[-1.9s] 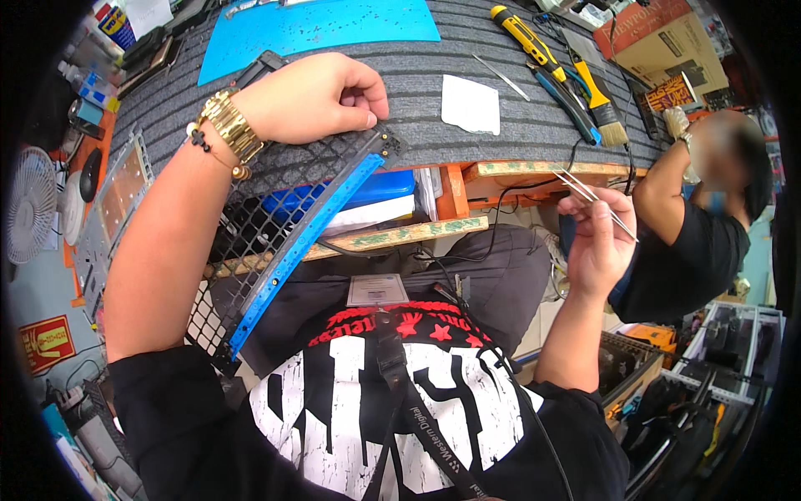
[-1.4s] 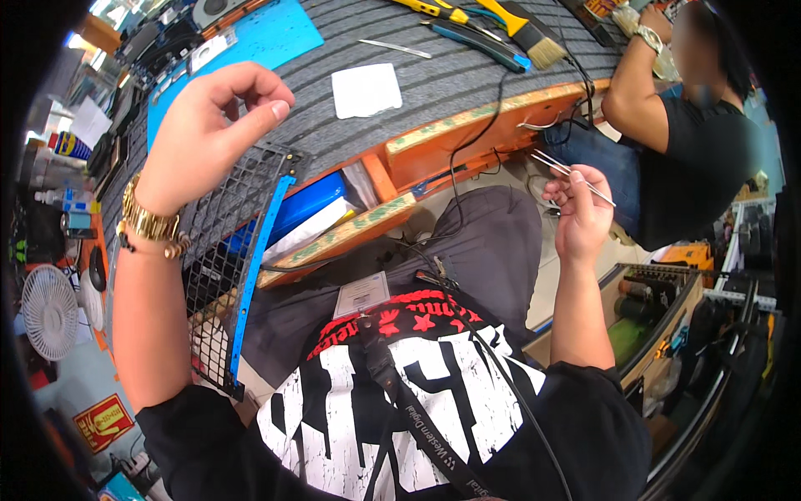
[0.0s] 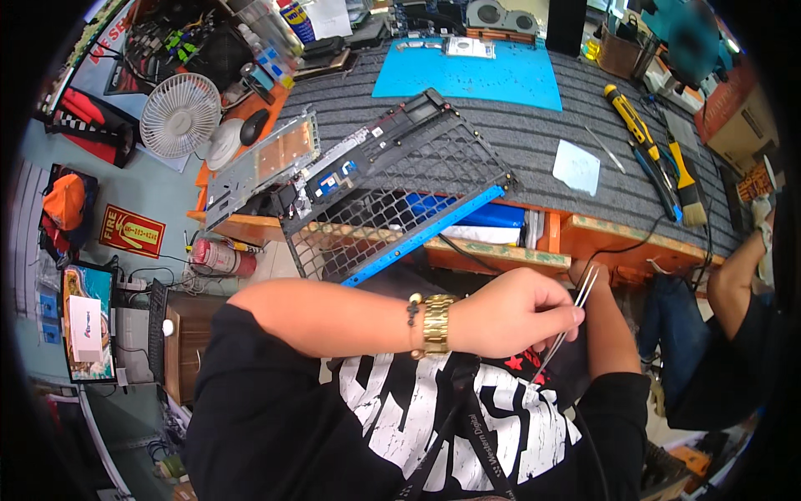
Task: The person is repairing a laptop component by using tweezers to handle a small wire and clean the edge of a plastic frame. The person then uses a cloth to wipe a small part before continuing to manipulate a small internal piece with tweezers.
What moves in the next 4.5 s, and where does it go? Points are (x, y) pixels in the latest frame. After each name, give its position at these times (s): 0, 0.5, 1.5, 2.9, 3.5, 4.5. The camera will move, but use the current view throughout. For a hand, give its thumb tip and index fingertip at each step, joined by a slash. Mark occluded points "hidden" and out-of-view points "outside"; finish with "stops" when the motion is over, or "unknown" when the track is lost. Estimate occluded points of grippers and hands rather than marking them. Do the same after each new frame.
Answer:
metal tweezers: (567, 326) (518, 302) (509, 300) (562, 303) hidden hidden
purple and dark gray cloth: hidden hidden hidden (577, 314) (524, 340) (556, 256)
left hand: (581, 318)/(565, 340) (528, 289)/(528, 315) (515, 283)/(511, 310) (560, 306)/(557, 309) (513, 337)/(499, 334) (552, 276)/(547, 267)
right hand: (573, 264)/(581, 265) (563, 252)/(569, 251) (589, 238)/(585, 237) (642, 299)/(603, 284) (548, 354)/(558, 342) (580, 272)/(576, 232)

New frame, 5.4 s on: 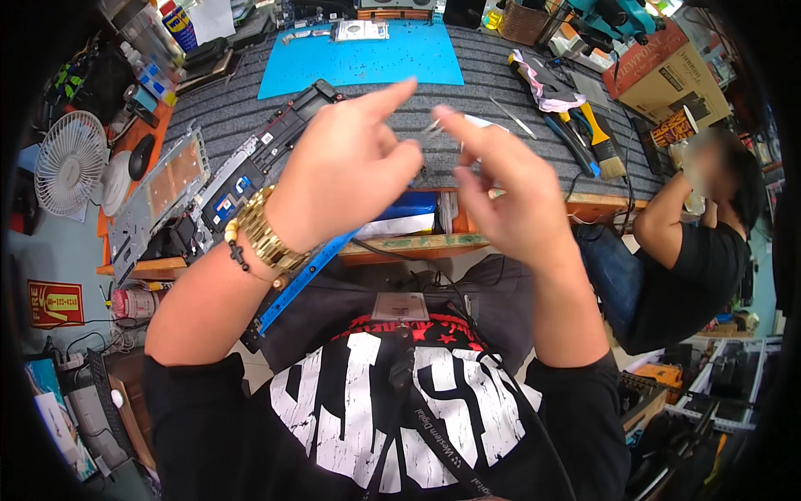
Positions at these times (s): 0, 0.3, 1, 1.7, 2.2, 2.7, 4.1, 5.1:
metal tweezers: (425, 132) (493, 135) (475, 144) (469, 148) (475, 148) (473, 153) (475, 153) (478, 148)
black and blue laptop keyboard frame: (275, 207) (275, 207) (306, 206) (307, 205) (308, 204) (310, 204) hidden (308, 201)
left hand: (409, 146)/(415, 103) (437, 127)/(440, 88) (391, 158)/(414, 137) unknown
right hand: (476, 161)/(460, 116) (481, 140)/(477, 126) (443, 156)/(441, 148) (439, 158)/(436, 151) (441, 159)/(439, 151) (442, 163)/(440, 155) (440, 163)/(438, 158) (450, 151)/(442, 156)

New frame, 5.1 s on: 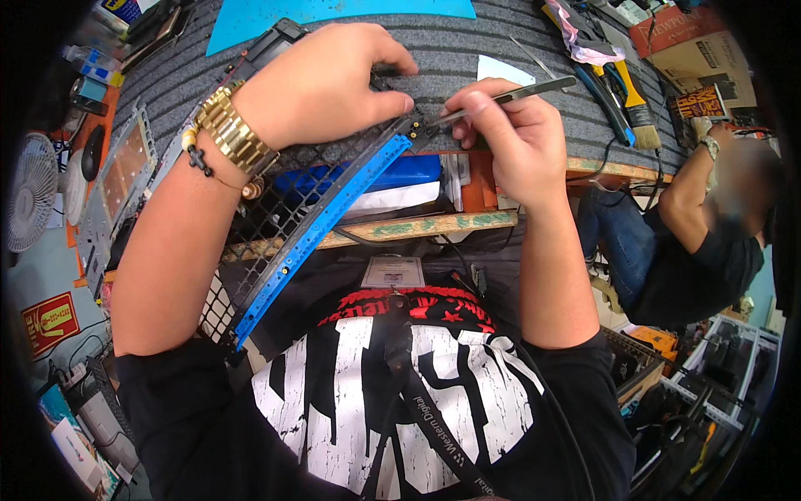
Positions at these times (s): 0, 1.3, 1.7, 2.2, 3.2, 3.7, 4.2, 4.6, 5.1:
metal tweezers: (503, 100) (436, 124) (433, 124) (432, 125) (487, 115) (622, 70) outside outside outside
black and blue laptop keyboard frame: (275, 173) (272, 184) (272, 182) (272, 180) (264, 183) (259, 175) (253, 175) stops
left hand: (399, 97)/(406, 70) (396, 111)/(402, 72) (394, 112)/(399, 74) (394, 112)/(402, 73) (418, 110)/(402, 71) (411, 116)/(402, 71) (408, 118)/(402, 70) (409, 124)/(403, 74) (414, 126)/(406, 74)
right hand: (463, 103)/(451, 108) (444, 127)/(468, 156) (441, 128)/(470, 156) (434, 123)/(473, 159) (489, 116)/(500, 162) (621, 70)/(618, 116) outside outside outside

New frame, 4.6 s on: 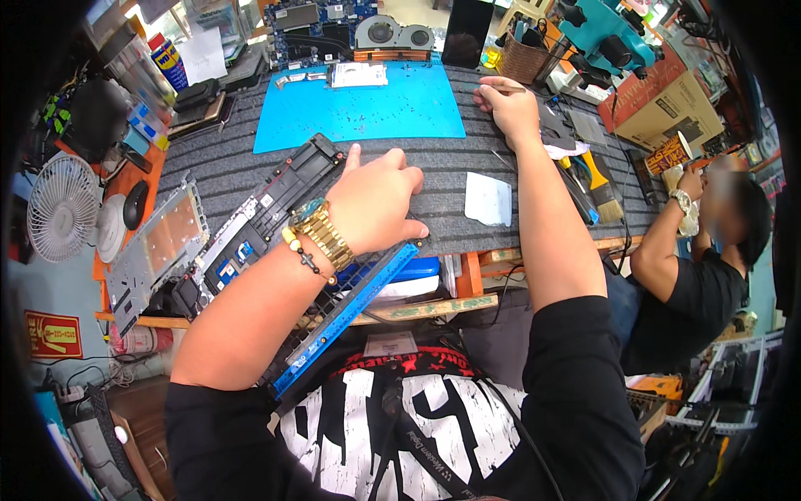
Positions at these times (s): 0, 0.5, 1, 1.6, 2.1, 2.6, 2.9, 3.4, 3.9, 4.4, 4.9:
metal tweezers: (501, 88) (500, 91) (509, 107) (523, 133) (506, 228) (512, 221) (523, 107) (501, 92) (503, 96) (493, 225) (491, 251)
black and blue laptop keyboard frame: (294, 261) (297, 263) (291, 278) (292, 269) (305, 265) (308, 259) (307, 258) (303, 259) (305, 258) (315, 259) (317, 261)
tiny brass screw insert: hidden hidden hidden hidden hidden hidden hidden hidden hidden (438, 215) (444, 231)
left hand: (416, 232)/(411, 193) (420, 233)/(414, 192) (423, 235)/(414, 193) (427, 232)/(416, 193) (412, 263)/(413, 186) (406, 262)/(411, 187) (408, 263)/(413, 188) (411, 263)/(411, 188) (410, 263)/(413, 187) (410, 252)/(413, 190) (418, 220)/(413, 187)
right hand: (484, 86)/(481, 82) (485, 89)/(482, 85) (488, 94)/(485, 90) (520, 133)/(513, 123) (496, 231)/(489, 220) (495, 223)/(489, 209) (504, 104)/(500, 96) (484, 90)/(483, 87) (487, 89)/(485, 85) (483, 229)/(477, 216) (481, 248)/(479, 239)

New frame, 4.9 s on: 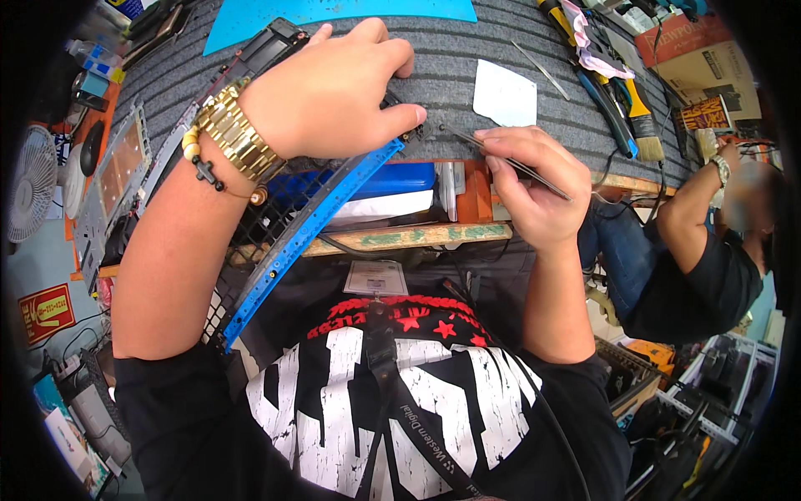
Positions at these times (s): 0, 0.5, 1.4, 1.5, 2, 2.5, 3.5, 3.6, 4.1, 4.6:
metal tweezers: (509, 163) (513, 164) (523, 152) (522, 152) (518, 143) (505, 143) stops
tiny brass screw insert: (442, 128) (444, 131) (448, 137) (448, 137) (436, 131) (422, 130) stops
left hand: (405, 113)/(400, 71) (430, 116)/(401, 67) (395, 112)/(405, 69) (396, 113)/(406, 69) (399, 120)/(387, 70) (409, 126)/(393, 70) (422, 137)/(396, 76) stops
right hand: (495, 157)/(493, 143) (499, 161)/(499, 147) (503, 155)/(498, 136) (503, 155)/(499, 136) (502, 146)/(496, 128) (485, 148)/(476, 130) stops

